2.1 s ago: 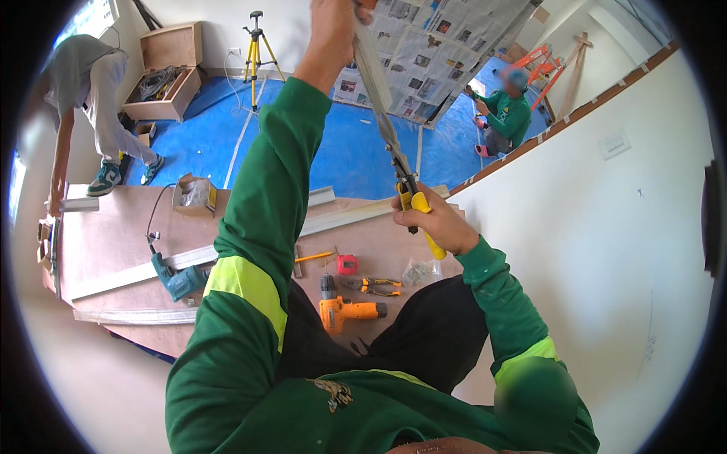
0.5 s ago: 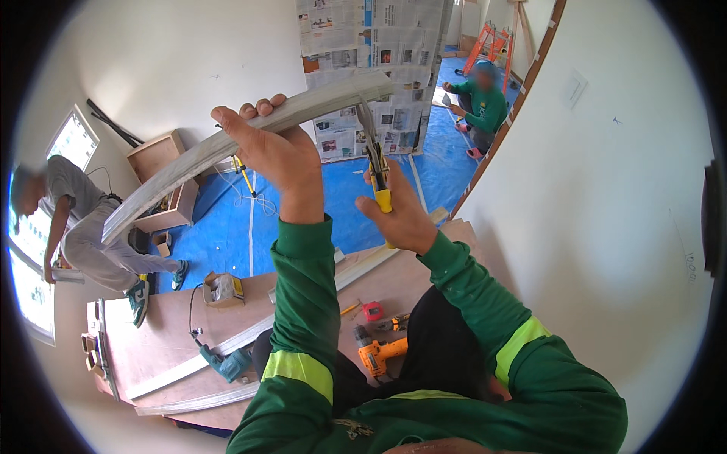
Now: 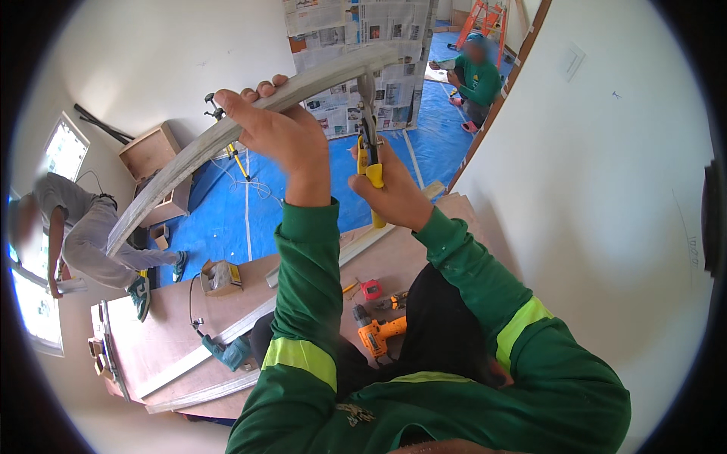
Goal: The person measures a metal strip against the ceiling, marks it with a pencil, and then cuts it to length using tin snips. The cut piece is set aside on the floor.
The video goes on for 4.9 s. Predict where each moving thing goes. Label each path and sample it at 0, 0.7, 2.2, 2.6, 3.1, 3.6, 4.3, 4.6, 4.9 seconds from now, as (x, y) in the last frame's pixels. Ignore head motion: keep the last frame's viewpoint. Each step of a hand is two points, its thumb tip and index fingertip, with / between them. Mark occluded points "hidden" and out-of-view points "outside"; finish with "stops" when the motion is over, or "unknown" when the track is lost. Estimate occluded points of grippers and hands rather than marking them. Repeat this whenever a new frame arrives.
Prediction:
silver metal channel strip: (233, 127) (247, 121) (235, 128) (236, 131) (220, 133) (228, 133) (199, 114) (205, 86) (278, 86)
yellow-handled tin snips: (370, 153) (362, 147) (366, 156) (367, 153) (363, 163) (363, 164) (362, 209) (399, 208) (386, 224)
left hand: (213, 99)/(242, 98) (200, 117)/(237, 104) (225, 101)/(239, 106) (238, 97)/(249, 104) (230, 101)/(233, 108) (244, 101)/(249, 106) (173, 104)/(197, 101) (154, 85)/(203, 63) (219, 46)/(273, 41)
right hand: (352, 179)/(360, 147) (343, 173)/(370, 121) (349, 185)/(359, 145) (351, 182)/(357, 153) (350, 193)/(356, 183) (346, 189)/(352, 174) (360, 241)/(360, 219) (397, 244)/(395, 220) (391, 261)/(381, 238)

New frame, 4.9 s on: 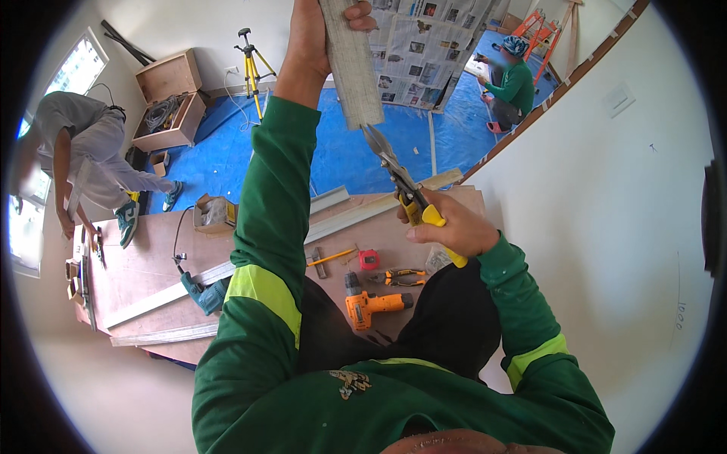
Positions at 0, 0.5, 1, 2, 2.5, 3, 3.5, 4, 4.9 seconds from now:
silver metal channel strip: (343, 23) (347, 24) (364, 25) (367, 27) (376, 27) (384, 29) (403, 25) (451, 3) (415, 43)
yellow-handled tin snips: (413, 195) (413, 193) (415, 193) (411, 192) (414, 197) (414, 196) (416, 204) (421, 211) (431, 198)
left hand: outside outside outside outside outside outside outside/(430, 10) (463, 6)/(463, 2) (438, 53)/(440, 32)
right hand: (410, 235)/(404, 209) (406, 232)/(401, 207) (403, 226)/(405, 205) (404, 229)/(399, 204) (404, 229)/(403, 214) (404, 229)/(398, 216) (406, 235)/(405, 222) (421, 238)/(426, 213) (423, 230)/(424, 182)

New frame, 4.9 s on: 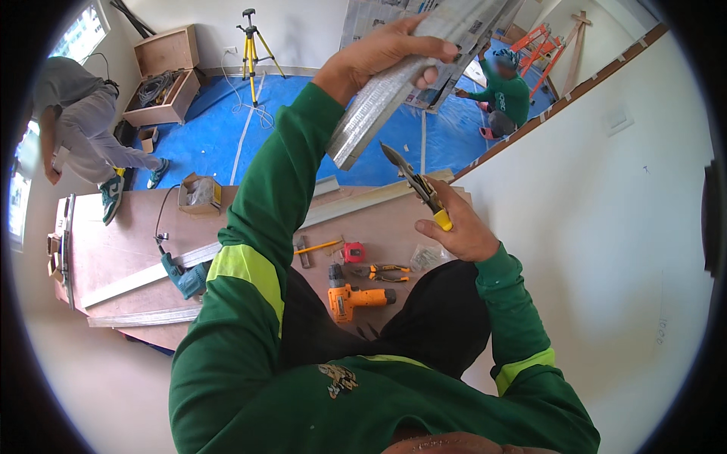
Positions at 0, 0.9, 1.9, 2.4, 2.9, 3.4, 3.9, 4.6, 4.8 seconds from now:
silver metal channel strip: (432, 40) (472, 95) (464, 115) (479, 114) (466, 126) (495, 110) (478, 118) (468, 124) (467, 120)
yellow-handled tin snips: (427, 195) (431, 205) (436, 220) (442, 220) (443, 229) (465, 224) (459, 225) (469, 251) (482, 243)
left hand: (456, 52)/(457, 33) (494, 114)/(502, 92) (489, 128)/(494, 115) (498, 129)/(503, 120) (488, 133)/(492, 128) (524, 115)/(532, 104) (492, 121)/(503, 118) (494, 101)/(499, 109) (489, 99)/(488, 108)
right hand: (416, 226)/(421, 178) (422, 240)/(431, 185) (439, 253)/(431, 216) (440, 252)/(439, 222) (441, 262)/(441, 236) (468, 254)/(473, 226) (467, 253)/(471, 234) (478, 284)/(477, 242) (483, 275)/(487, 238)

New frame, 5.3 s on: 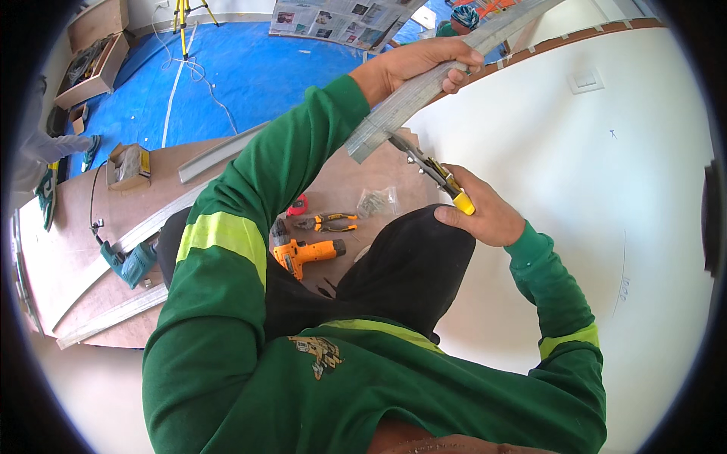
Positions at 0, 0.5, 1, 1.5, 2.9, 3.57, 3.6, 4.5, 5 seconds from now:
silver metal channel strip: (454, 64) (463, 66) (433, 49) outside outside outside outside outside outside
yellow-handled tin snips: (438, 175) (432, 179) (422, 162) (450, 110) (359, 92) (351, 106) stops
left hand: (481, 57)/(489, 62) (492, 79)/(490, 71) (470, 51)/(473, 38) outside unknown
right hand: (437, 213)/(442, 169) (432, 212)/(437, 182) (431, 193)/(433, 183) (456, 142)/(453, 104) (336, 132)/(352, 117) (329, 143)/(347, 132) (329, 143)/(347, 132) (333, 139)/(349, 128) (335, 135)/(346, 132)

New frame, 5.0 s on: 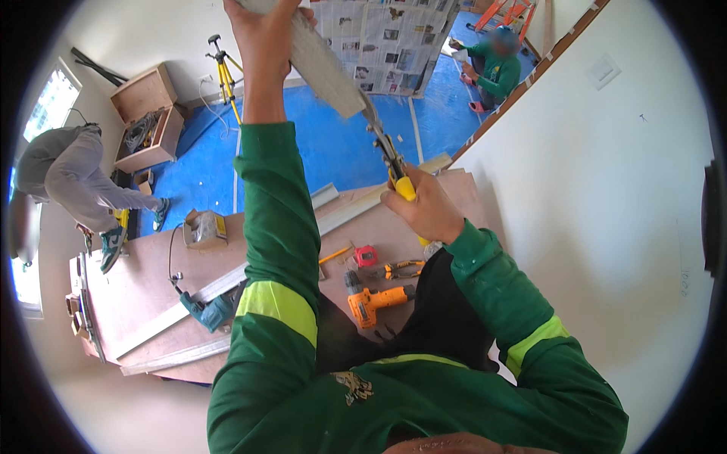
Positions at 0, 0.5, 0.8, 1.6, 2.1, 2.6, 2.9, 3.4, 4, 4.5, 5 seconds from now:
silver metal channel strip: (293, 34) (305, 55) (321, 54) (295, 33) (342, 19) (352, 34) (332, 44) (320, 45) (372, 67) (387, 78) (391, 75)
yellow-handled tin snips: (394, 166) (394, 169) (397, 171) (396, 184) (416, 72) (372, 135) (416, 112) (413, 182) (406, 193) stops
left hand: outside outside (318, 1)/outside outside outside (382, 16)/(364, 8) outside outside (398, 49)/(381, 18) (422, 68)/(403, 25) (428, 76)/(411, 38)
right hand: (386, 194)/(396, 189) (380, 196)/(390, 192) (379, 195)/(386, 198) (389, 214)/(392, 211) (390, 102)/(404, 95) (390, 137)/(393, 109) (386, 132)/(387, 117) (429, 215)/(429, 192) (418, 230)/(418, 207) (415, 230)/(411, 194) (410, 229)/(412, 202)

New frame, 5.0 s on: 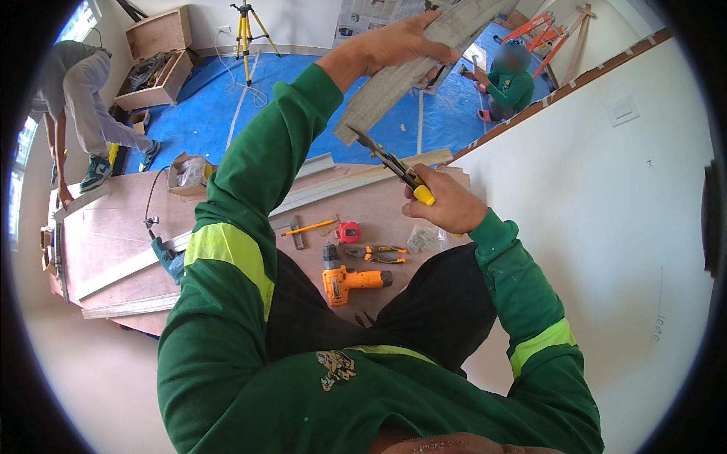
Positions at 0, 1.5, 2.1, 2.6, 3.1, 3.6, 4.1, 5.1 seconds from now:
silver metal channel strip: (423, 54) (394, 25) (374, 85) (349, 54) (351, 54) (371, 46) (367, 50) (336, 61)
yellow-handled tin snips: (404, 175) (476, 137) (479, 129) (471, 128) (473, 127) (482, 125) (482, 121) (467, 132)
left hand: (460, 63)/(450, 27) (447, 29)/outside (461, 33)/(424, 14) (475, 47)/(450, 26) (483, 54)/(457, 28) (504, 62)/(480, 21) (503, 62)/(477, 21) (477, 74)/(450, 44)
right hand: (406, 210)/(411, 185) (453, 149)/(460, 153) (455, 142)/(460, 131) (446, 149)/(463, 135) (446, 147)/(464, 133) (454, 140)/(481, 111) (453, 137)/(482, 108) (450, 152)/(462, 137)

